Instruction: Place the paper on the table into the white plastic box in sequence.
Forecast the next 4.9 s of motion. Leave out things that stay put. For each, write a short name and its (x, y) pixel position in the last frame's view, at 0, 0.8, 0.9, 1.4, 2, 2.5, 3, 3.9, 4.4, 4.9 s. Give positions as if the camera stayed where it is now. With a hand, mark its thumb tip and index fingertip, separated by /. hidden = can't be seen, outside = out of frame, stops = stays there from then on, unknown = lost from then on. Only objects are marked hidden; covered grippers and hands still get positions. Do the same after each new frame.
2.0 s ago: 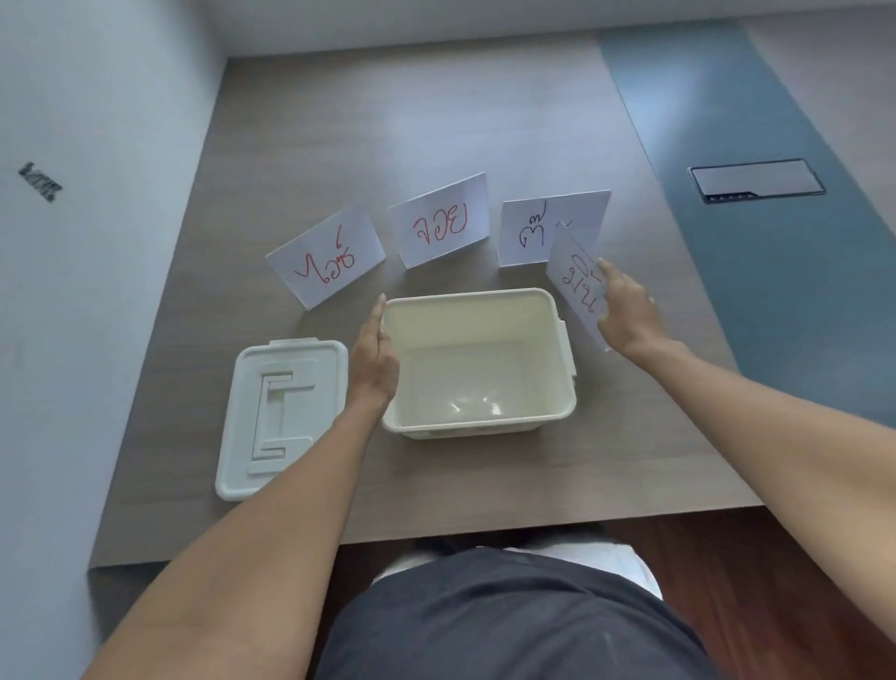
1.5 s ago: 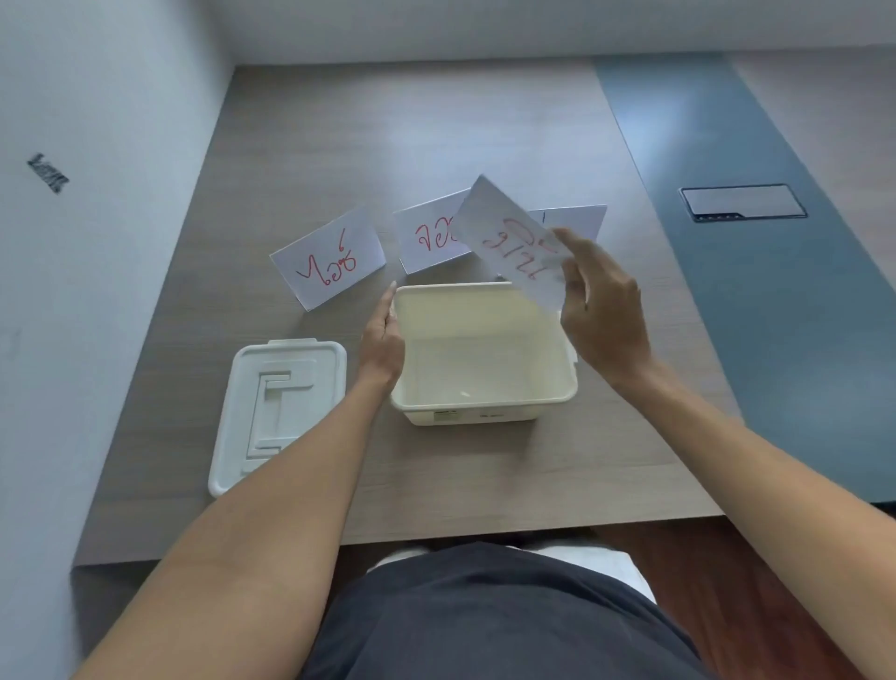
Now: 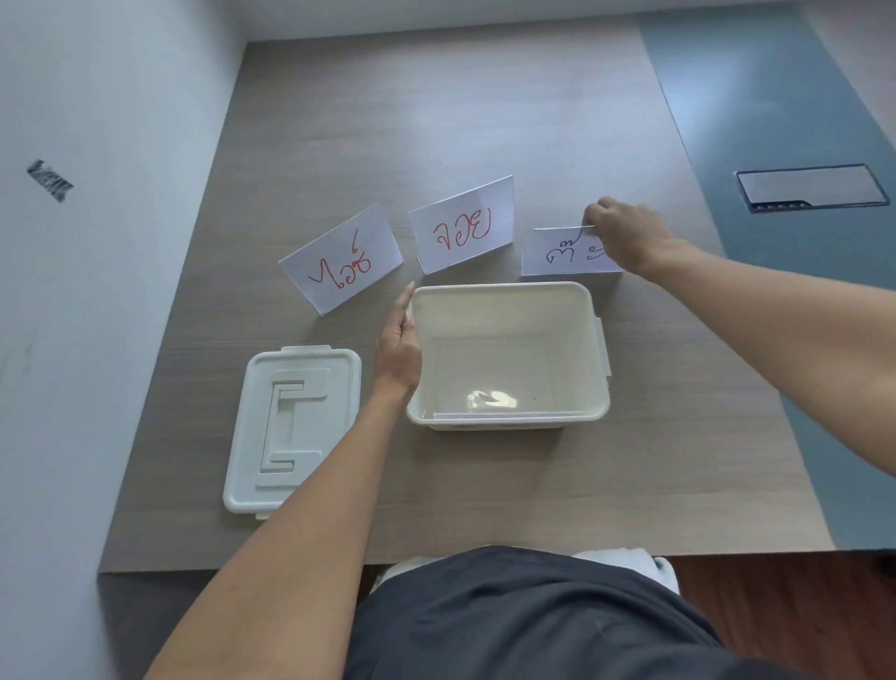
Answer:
white paper card with black writing: (570, 251) (487, 339) (485, 373) (503, 407) (503, 407) (503, 407) (503, 407) hidden hidden hidden
white paper card with red "จอย": (463, 224) (463, 224) (463, 224) (463, 224) (455, 228) (460, 217) (492, 351) (509, 400) stops
white paper card with red "ไอซ์": (342, 261) (342, 261) (342, 261) (342, 261) (342, 261) (342, 261) (342, 261) (342, 261) (351, 266) (431, 203)
left hand: (408, 317)/(414, 284) (411, 311)/(420, 279) (408, 311)/(416, 282) (408, 312)/(416, 283) (406, 311)/(414, 282) (408, 313)/(414, 284) (408, 312)/(415, 283) (348, 273)/(349, 274) (309, 255)/(313, 253) (377, 184)/(380, 171)
right hand: (615, 223)/(597, 221) (516, 307)/(506, 304) (516, 350)/(502, 347) (502, 312)/(486, 313) (492, 215)/(465, 190) (495, 190)/(474, 184) (537, 342)/(508, 325) (597, 300)/(582, 325) (598, 301)/(574, 314) (597, 299)/(569, 309)

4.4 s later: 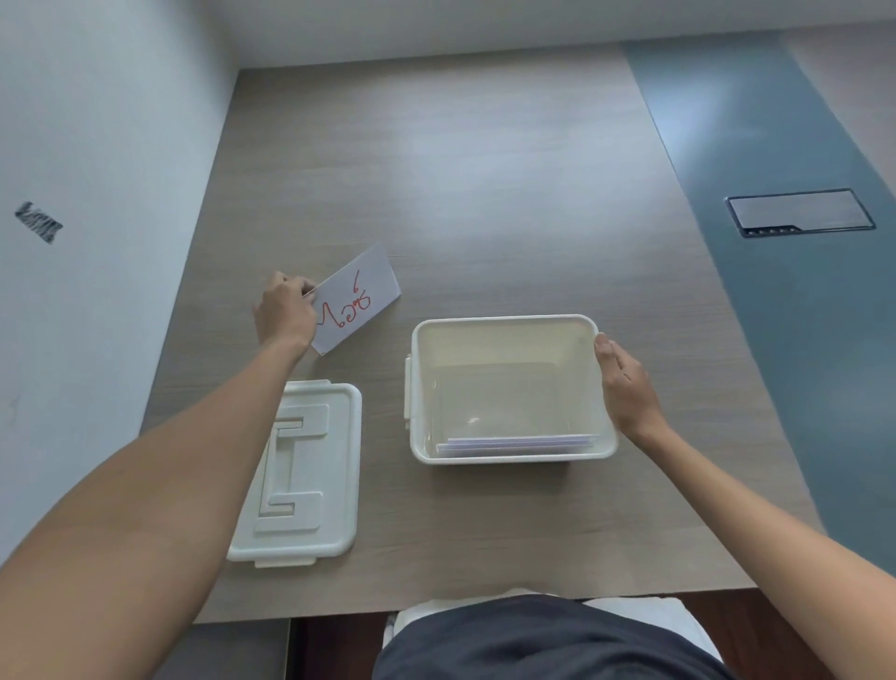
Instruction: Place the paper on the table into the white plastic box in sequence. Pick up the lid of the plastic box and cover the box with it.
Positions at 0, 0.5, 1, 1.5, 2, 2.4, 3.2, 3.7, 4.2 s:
white paper card with red "ไอซ์": (349, 299) (433, 241) (528, 389) (520, 423) stops
white plastic box lid with handle: (295, 471) (295, 471) (295, 471) (295, 471) (295, 471) (295, 471) (289, 474) (289, 461) (307, 350)
left hand: (307, 293)/(311, 290) (380, 231)/(383, 217) (496, 376)/(503, 367) (476, 392)/(484, 367) (442, 360)/(426, 320) (309, 421)/(278, 388) (254, 558)/(236, 558) (240, 536)/(244, 541) (216, 409)/(220, 409)
right hand: (602, 338)/(578, 349) (602, 336)/(573, 345) (607, 337)/(575, 347) (604, 338)/(574, 345) (557, 331)/(568, 291) (376, 359)/(373, 319) (309, 420)/(313, 383) (338, 384)/(341, 386) (366, 272)/(394, 287)

